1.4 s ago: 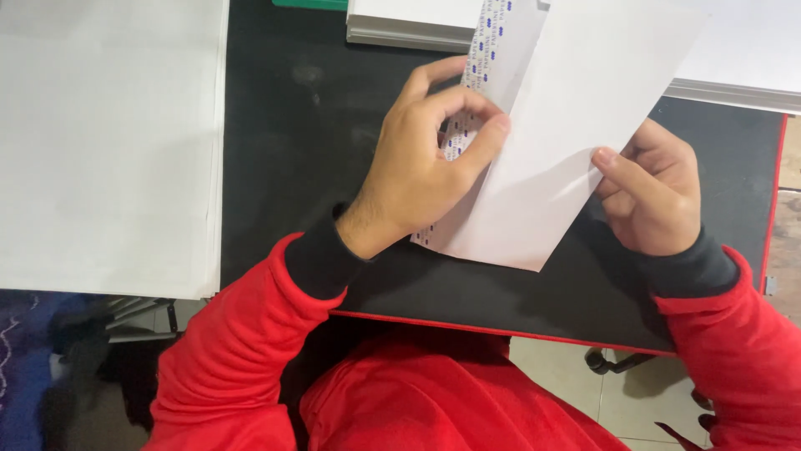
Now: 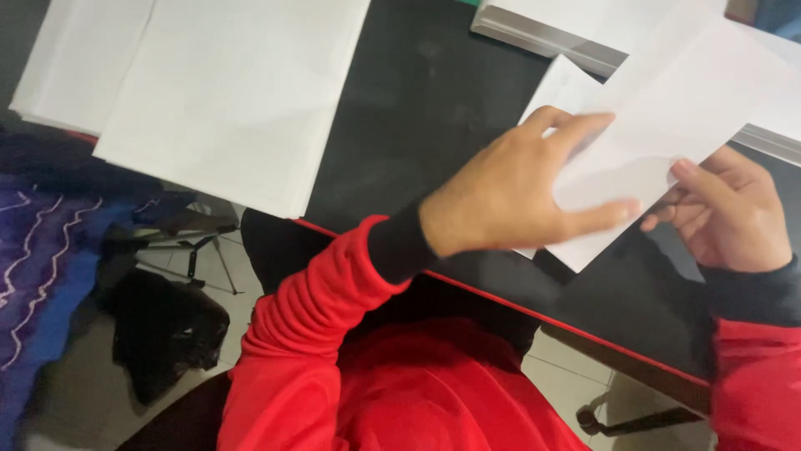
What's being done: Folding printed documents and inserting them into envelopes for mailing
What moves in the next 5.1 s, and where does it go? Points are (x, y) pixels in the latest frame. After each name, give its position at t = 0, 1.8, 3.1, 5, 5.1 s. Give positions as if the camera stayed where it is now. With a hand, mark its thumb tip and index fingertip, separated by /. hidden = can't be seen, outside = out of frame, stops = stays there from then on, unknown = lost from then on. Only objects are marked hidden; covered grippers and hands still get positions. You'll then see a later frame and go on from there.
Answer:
white envelope: (661, 135) (132, 21) stops
creased printed form with round logos: (557, 94) (557, 94) (571, 122) (614, 195) (602, 194)
left hand: (629, 209)/(613, 110) (152, 56)/outside (562, 177)/(609, 170) (530, 187)/(539, 163) (508, 183)/(513, 173)

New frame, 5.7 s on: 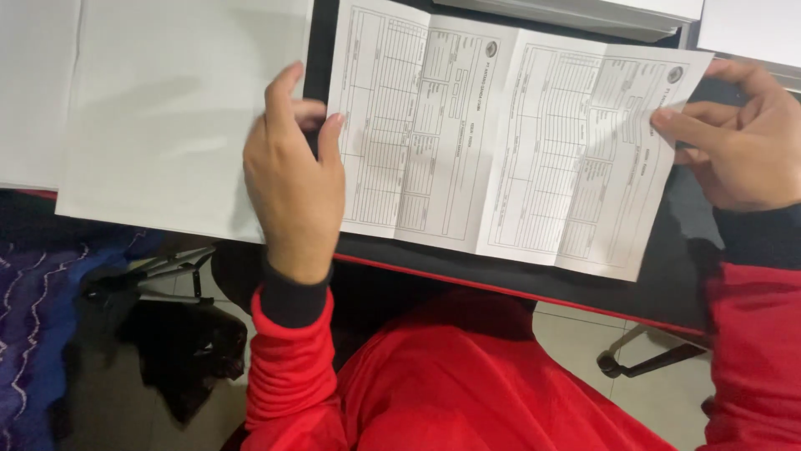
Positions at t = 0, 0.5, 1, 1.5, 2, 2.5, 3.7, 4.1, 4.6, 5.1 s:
left hand: (352, 120)/(320, 78) (527, 210)/(523, 132) (523, 212)/(522, 134) (489, 234)/(459, 120) (490, 231)/(460, 117) (476, 219)/(443, 107) (482, 221)/(456, 109) (479, 222)/(451, 110) (485, 229)/(432, 109) (436, 218)/(395, 159)
right hand: (662, 118)/(696, 78) (670, 94)/(720, 44) (526, 229)/(527, 125) (544, 229)/(545, 117) (486, 208)/(471, 122) (535, 187)/(544, 97) (489, 206)/(463, 139) (525, 191)/(528, 100) (572, 156)/(592, 84) (511, 183)/(518, 109)

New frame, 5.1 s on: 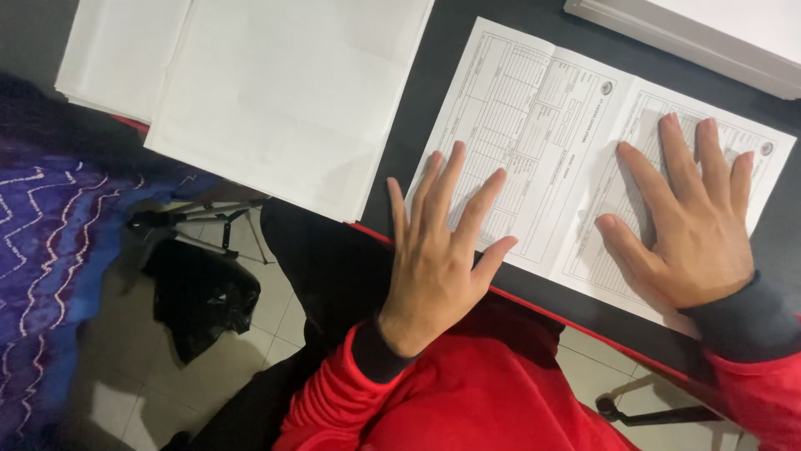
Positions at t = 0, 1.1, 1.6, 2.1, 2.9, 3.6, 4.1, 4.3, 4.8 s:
creased printed form with round logos: (591, 178) (594, 182) (594, 183) (594, 183) (594, 183) (600, 179) (613, 184) (608, 182) (585, 194)
large sheet with blank back: (290, 73) (290, 73) (308, 72) (266, 53) (302, 69) (295, 59) stops
left hand: (515, 238)/(499, 172) (513, 199)/(489, 122) (337, 193)/(306, 138) (241, 130)/(249, 144) (335, 171)/(328, 123) (546, 214)/(505, 95) (567, 239)/(543, 111) (578, 233)/(567, 121) (451, 158)/(458, 123)
right hand: (602, 222)/(625, 149) (605, 227)/(628, 152) (602, 226)/(607, 186) (608, 226)/(626, 157) (605, 227)/(628, 151) (607, 223)/(644, 143) (612, 222)/(650, 143) (614, 221)/(650, 144) (609, 229)/(628, 151)

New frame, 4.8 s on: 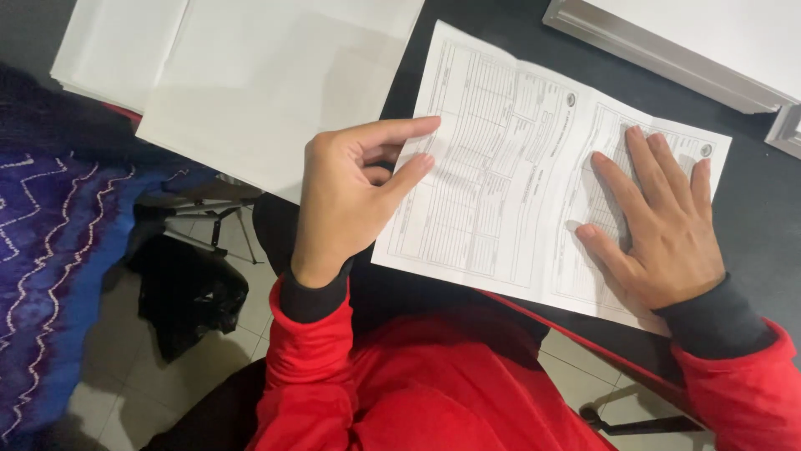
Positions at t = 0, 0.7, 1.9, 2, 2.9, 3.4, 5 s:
creased printed form with round logos: (557, 194) (257, 92) (263, 56) (264, 56) (255, 66) (264, 58) (272, 62)
left hand: (429, 155)/(436, 122) (160, 174)/(132, 146) (281, 168)/(170, 131) (285, 170)/(174, 133) (294, 170)/(195, 125) (303, 152)/(214, 112) unknown

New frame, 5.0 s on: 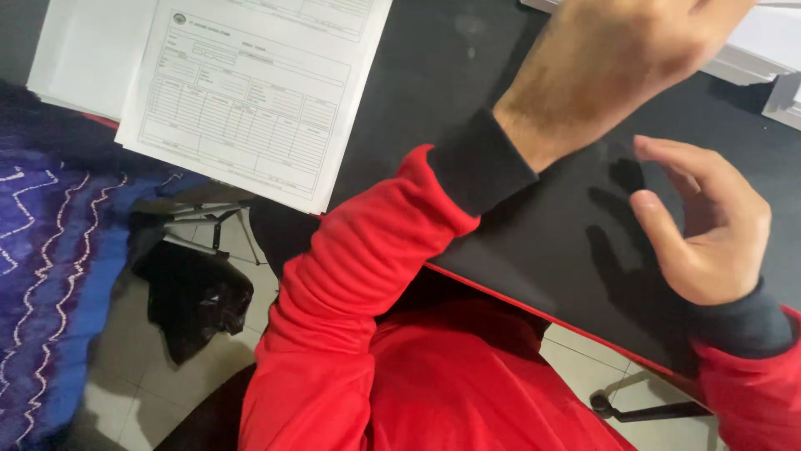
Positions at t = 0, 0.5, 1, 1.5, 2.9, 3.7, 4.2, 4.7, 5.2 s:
white envelope: hidden (620, 100) (542, 159) (583, 192) (567, 211) (563, 217) (621, 216) (602, 165) (582, 150)
folded printed form: hidden hidden hidden hidden hidden hidden (443, 176) (411, 156) (411, 156)
right hand: (641, 189)/(655, 150) (654, 190)/(662, 145) (617, 219)/(620, 188) (632, 209)/(620, 194) (635, 212)/(605, 184) (640, 198)/(603, 206) (680, 169)/(661, 172) (648, 186)/(645, 132) (625, 231)/(614, 141)

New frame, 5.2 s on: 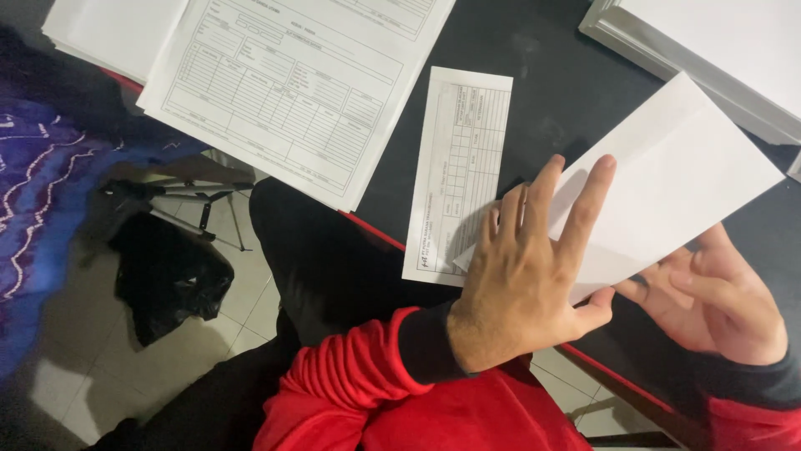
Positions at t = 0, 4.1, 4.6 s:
right hand: (668, 279)/(666, 189) (720, 227)/(686, 217) (715, 218)/(677, 211)

